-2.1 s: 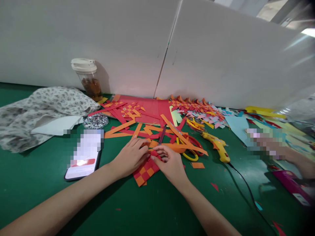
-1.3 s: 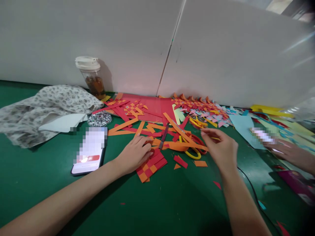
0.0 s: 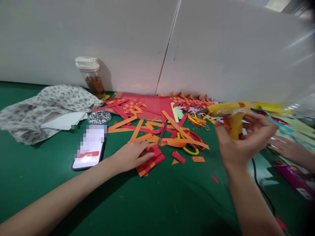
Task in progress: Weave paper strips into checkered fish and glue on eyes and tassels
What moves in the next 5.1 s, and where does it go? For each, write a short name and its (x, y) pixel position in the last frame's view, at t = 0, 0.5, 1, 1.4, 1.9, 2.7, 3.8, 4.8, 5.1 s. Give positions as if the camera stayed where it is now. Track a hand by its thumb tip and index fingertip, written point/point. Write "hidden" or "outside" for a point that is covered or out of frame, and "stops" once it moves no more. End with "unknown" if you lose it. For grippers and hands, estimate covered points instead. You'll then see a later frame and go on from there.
yellow hot glue gun: (232, 113) (181, 133) (167, 136) (163, 136) (163, 137) (163, 137) (163, 138) stops
left hand: (153, 153)/(146, 155) (151, 154)/(147, 155) (147, 159)/(146, 157) stops
right hand: (216, 123)/(245, 115) (183, 139)/(191, 130) (176, 145)/(172, 133) (176, 145)/(169, 134) (177, 145)/(169, 137) (173, 147)/(170, 135) (173, 147)/(169, 137) stops

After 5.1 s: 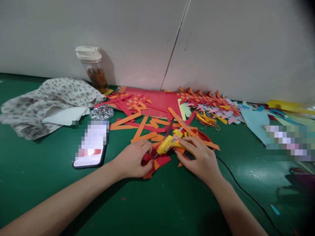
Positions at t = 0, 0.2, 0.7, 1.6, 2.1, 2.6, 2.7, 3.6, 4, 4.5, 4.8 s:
yellow hot glue gun: (171, 142) (173, 141) (173, 141) (171, 143) (173, 143) (171, 143) (171, 141) (174, 141) (173, 143) (194, 133) (193, 134)
right hand: (180, 149)/(175, 138) (180, 149)/(176, 137) (180, 148)/(177, 137) (181, 150)/(176, 139) (182, 150)/(176, 138) (180, 150)/(175, 139) (180, 148)/(175, 138) (181, 149)/(176, 137) (182, 150)/(176, 139) (191, 138)/(195, 128) (191, 138)/(196, 130)

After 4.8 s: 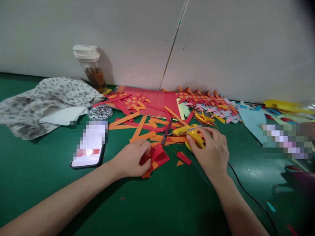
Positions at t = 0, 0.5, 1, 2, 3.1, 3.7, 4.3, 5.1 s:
left hand: (149, 159)/(146, 157) (149, 160)/(146, 157) (149, 160)/(146, 157) (149, 160)/(147, 157) (149, 161)/(146, 158) (150, 161)/(146, 158) (149, 161)/(146, 158) (143, 159)/(139, 139)
right hand: (189, 137)/(195, 129) (162, 150)/(165, 153) (164, 151)/(165, 154) (165, 152)/(164, 153) (163, 165)/(155, 165) (162, 162)/(155, 158) (174, 149)/(170, 143) (189, 137)/(197, 130)

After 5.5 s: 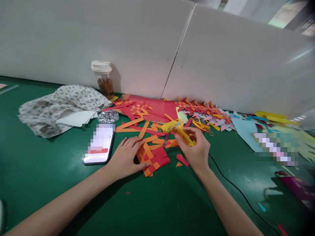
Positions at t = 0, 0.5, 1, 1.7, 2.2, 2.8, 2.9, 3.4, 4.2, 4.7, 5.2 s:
yellow hot glue gun: (176, 128) (174, 130) (172, 131) (171, 132) (165, 137) (165, 136) (165, 136) (165, 136) (163, 137) (164, 138) (169, 135)
left hand: (149, 163)/(146, 142) (148, 163)/(148, 144) (148, 163)/(151, 152) (147, 162)/(154, 157) (148, 166)/(156, 163) (148, 166)/(155, 164) (148, 166)/(156, 164) (148, 166)/(156, 163) (148, 166)/(155, 163) (148, 166)/(155, 163) (144, 160)/(151, 155)
right hand: (177, 135)/(184, 130) (175, 136)/(180, 132) (174, 138)/(179, 133) (174, 139)/(178, 133) (172, 141)/(173, 138) (173, 141)/(178, 148) (174, 141)/(179, 150) (170, 143)/(178, 149) (171, 144)/(176, 149) (171, 144)/(175, 150) (172, 141)/(180, 147)

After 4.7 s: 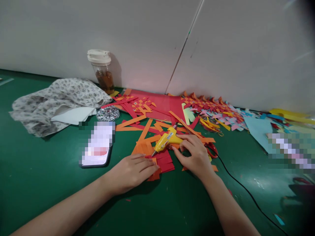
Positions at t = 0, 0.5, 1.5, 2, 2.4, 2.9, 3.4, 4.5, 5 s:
yellow hot glue gun: (169, 139) (174, 136) (176, 135) (176, 135) (177, 134) (177, 134) (177, 134) (164, 140) (162, 140)
left hand: (151, 172)/(158, 168) (147, 164)/(154, 159) (146, 166)/(151, 160) (146, 166)/(152, 161) (142, 156)/(138, 142) (142, 159)/(142, 148) (142, 159)/(144, 159) (151, 180)/(158, 174) (150, 179)/(156, 175)
right hand: (176, 146)/(182, 153) (178, 143)/(187, 150) (179, 141)/(188, 149) (179, 141)/(189, 149) (180, 141)/(190, 149) (180, 140)/(189, 149) (180, 140)/(189, 149) (174, 145)/(178, 154) (174, 146)/(176, 155)

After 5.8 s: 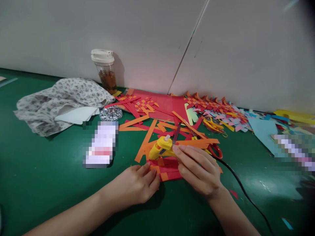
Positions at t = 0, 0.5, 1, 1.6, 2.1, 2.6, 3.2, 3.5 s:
yellow hot glue gun: (164, 148) (162, 150) (165, 149) (174, 137) (179, 134) (179, 134) (187, 131) (187, 131)
red and orange woven paper piece: (163, 169) (163, 169) (163, 170) (163, 168) (162, 168) (162, 168) (161, 167) (159, 160)
left hand: (157, 182)/(158, 177) (156, 182)/(157, 177) (157, 181)/(157, 178) (147, 166)/(160, 158) (142, 170)/(161, 159) (140, 169)/(155, 159) (157, 183)/(158, 167) (154, 168)/(154, 167)
right hand: (179, 163)/(178, 171) (178, 167)/(176, 174) (180, 165)/(178, 172) (178, 144)/(190, 151) (181, 141)/(194, 149) (181, 141)/(194, 149) (187, 138)/(202, 149) (187, 138)/(201, 148)

